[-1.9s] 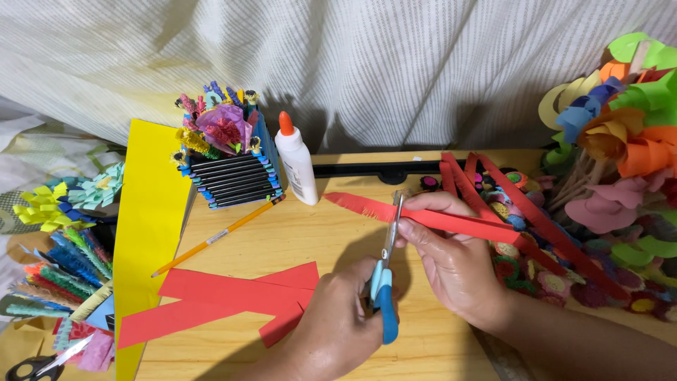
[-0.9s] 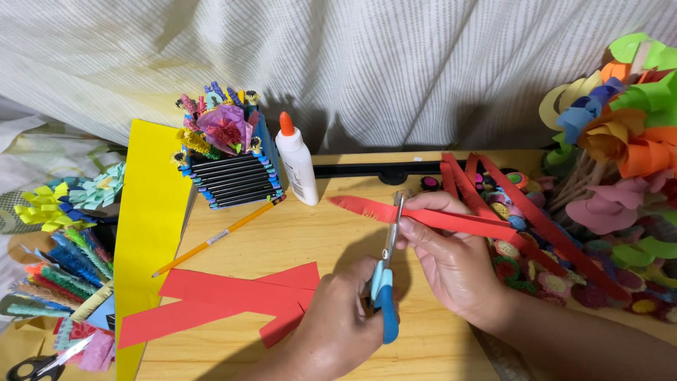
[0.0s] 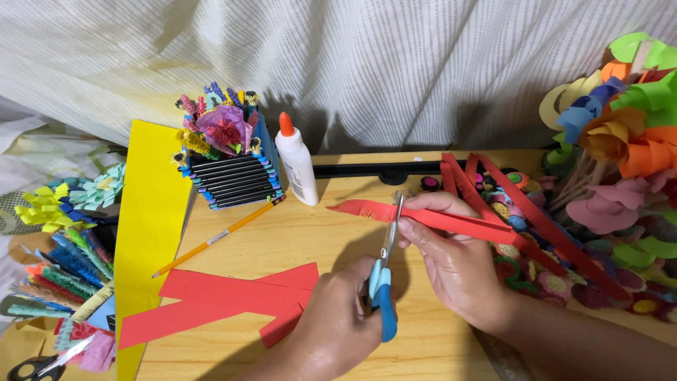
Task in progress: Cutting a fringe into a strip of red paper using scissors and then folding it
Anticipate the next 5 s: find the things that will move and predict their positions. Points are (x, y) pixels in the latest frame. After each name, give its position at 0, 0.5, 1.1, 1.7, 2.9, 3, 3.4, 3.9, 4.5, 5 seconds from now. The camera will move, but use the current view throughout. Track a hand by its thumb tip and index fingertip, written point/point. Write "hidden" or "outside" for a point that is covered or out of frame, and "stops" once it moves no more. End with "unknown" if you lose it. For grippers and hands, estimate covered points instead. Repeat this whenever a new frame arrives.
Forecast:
blue-handled scissors: (383, 264) (383, 263) (384, 263) (383, 264) (365, 296) (361, 299) (367, 300) stops
fringed red paper strip: (403, 214) (402, 214) (402, 214) (402, 214) (408, 195) (409, 193) (409, 199) (413, 199) (407, 194) (401, 197)
left hand: (380, 305)/(376, 303) (389, 306)/(384, 300) (388, 306)/(384, 302) (389, 306)/(377, 302) (326, 316)/(326, 310) (321, 321)/(324, 314) (361, 280)/(347, 269) (395, 204)/(394, 210) (396, 207)/(400, 209) (388, 191)/(394, 199)
right hand: (404, 226)/(409, 207) (403, 228)/(408, 209) (403, 228)/(408, 209) (402, 227)/(408, 208) (419, 193)/(419, 182) (418, 194)/(417, 181) (414, 201)/(414, 183) (412, 195)/(429, 190) (412, 197)/(413, 187) (406, 211)/(408, 192)

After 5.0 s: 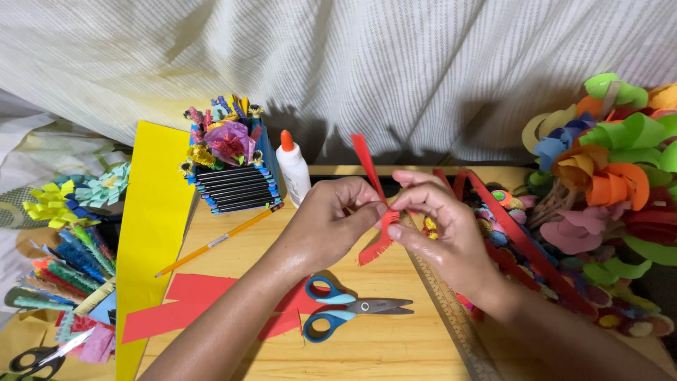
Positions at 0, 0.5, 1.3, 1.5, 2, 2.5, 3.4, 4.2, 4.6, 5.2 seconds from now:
right hand: (392, 228)/(395, 211) (397, 220)/(406, 221) (400, 213)/(394, 223) (405, 207)/(391, 214) (406, 216)/(395, 218) (406, 210)/(399, 222) (406, 216)/(408, 221) (405, 211)/(403, 224) (410, 210)/(405, 223) (403, 209)/(395, 214)

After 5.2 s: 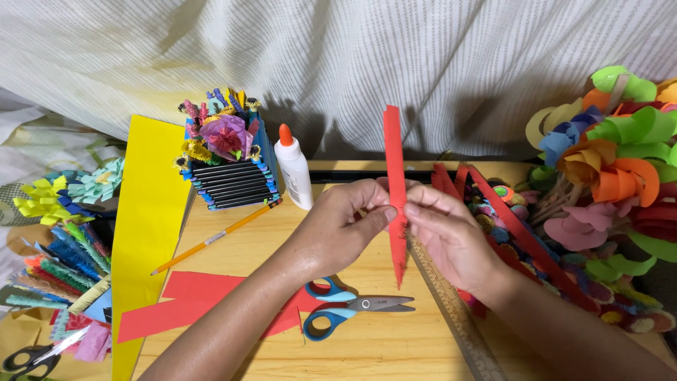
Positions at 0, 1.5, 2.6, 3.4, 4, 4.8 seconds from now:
right hand: (405, 205)/(397, 210) (405, 204)/(402, 220) (402, 201)/(395, 217) (402, 206)/(406, 223) (402, 209)/(402, 219) (409, 203)/(408, 215)

